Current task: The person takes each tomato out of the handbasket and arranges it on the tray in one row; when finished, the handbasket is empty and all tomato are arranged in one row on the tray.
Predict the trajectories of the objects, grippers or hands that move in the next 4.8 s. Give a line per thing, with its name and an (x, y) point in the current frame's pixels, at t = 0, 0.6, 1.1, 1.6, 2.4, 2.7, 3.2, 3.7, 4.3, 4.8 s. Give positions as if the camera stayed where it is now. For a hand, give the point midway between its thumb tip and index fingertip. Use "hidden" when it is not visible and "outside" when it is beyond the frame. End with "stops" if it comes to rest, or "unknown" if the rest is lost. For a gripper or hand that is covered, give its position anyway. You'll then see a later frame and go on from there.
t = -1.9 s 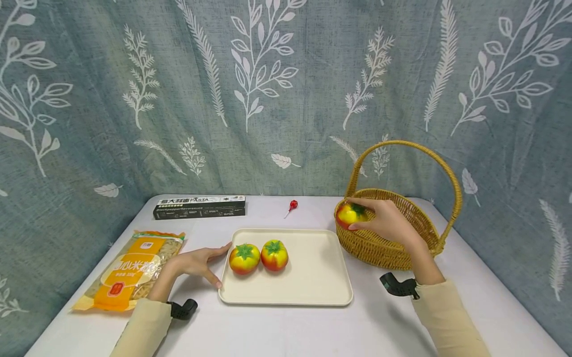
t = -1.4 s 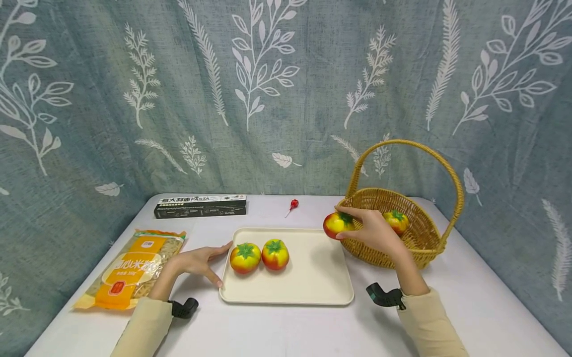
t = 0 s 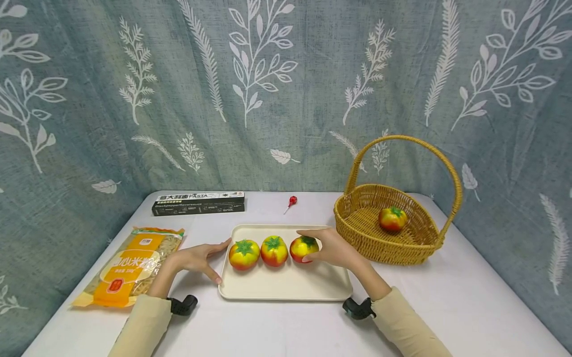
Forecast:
right hand: (306, 243) (303, 243) (303, 244) (304, 247) (305, 246) (306, 244) (313, 238) (325, 232) (351, 222) (368, 214)

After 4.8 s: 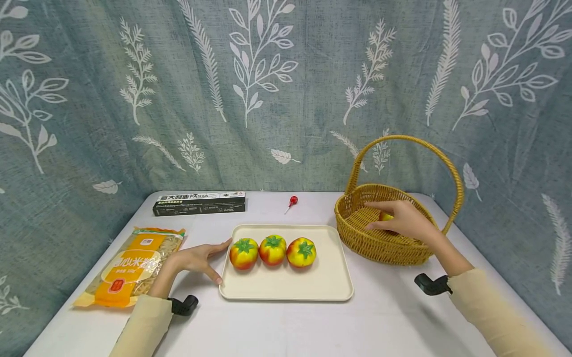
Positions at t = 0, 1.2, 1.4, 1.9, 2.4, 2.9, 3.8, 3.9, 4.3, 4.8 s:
red-yellow tomato with green top: (394, 219) (394, 219) (394, 219) (394, 219) (393, 220) (392, 217) (388, 205) (386, 204) (382, 203) (375, 205)
right hand: (368, 214) (376, 198) (377, 201) (379, 209) (384, 211) (385, 210) (381, 200) (380, 199) (377, 197) (373, 199)

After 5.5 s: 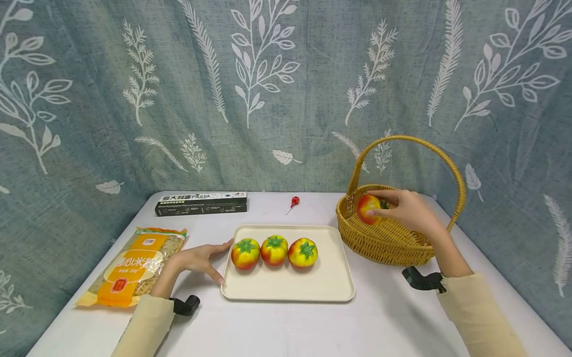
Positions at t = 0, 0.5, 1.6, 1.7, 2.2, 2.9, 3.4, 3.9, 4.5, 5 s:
red-yellow tomato with green top: (371, 209) (364, 215) (344, 233) (343, 235) (336, 245) (333, 252) stops
right hand: (372, 201) (365, 208) (344, 225) (342, 227) (335, 239) (331, 245) (331, 245) (333, 248) (332, 246) (334, 243)

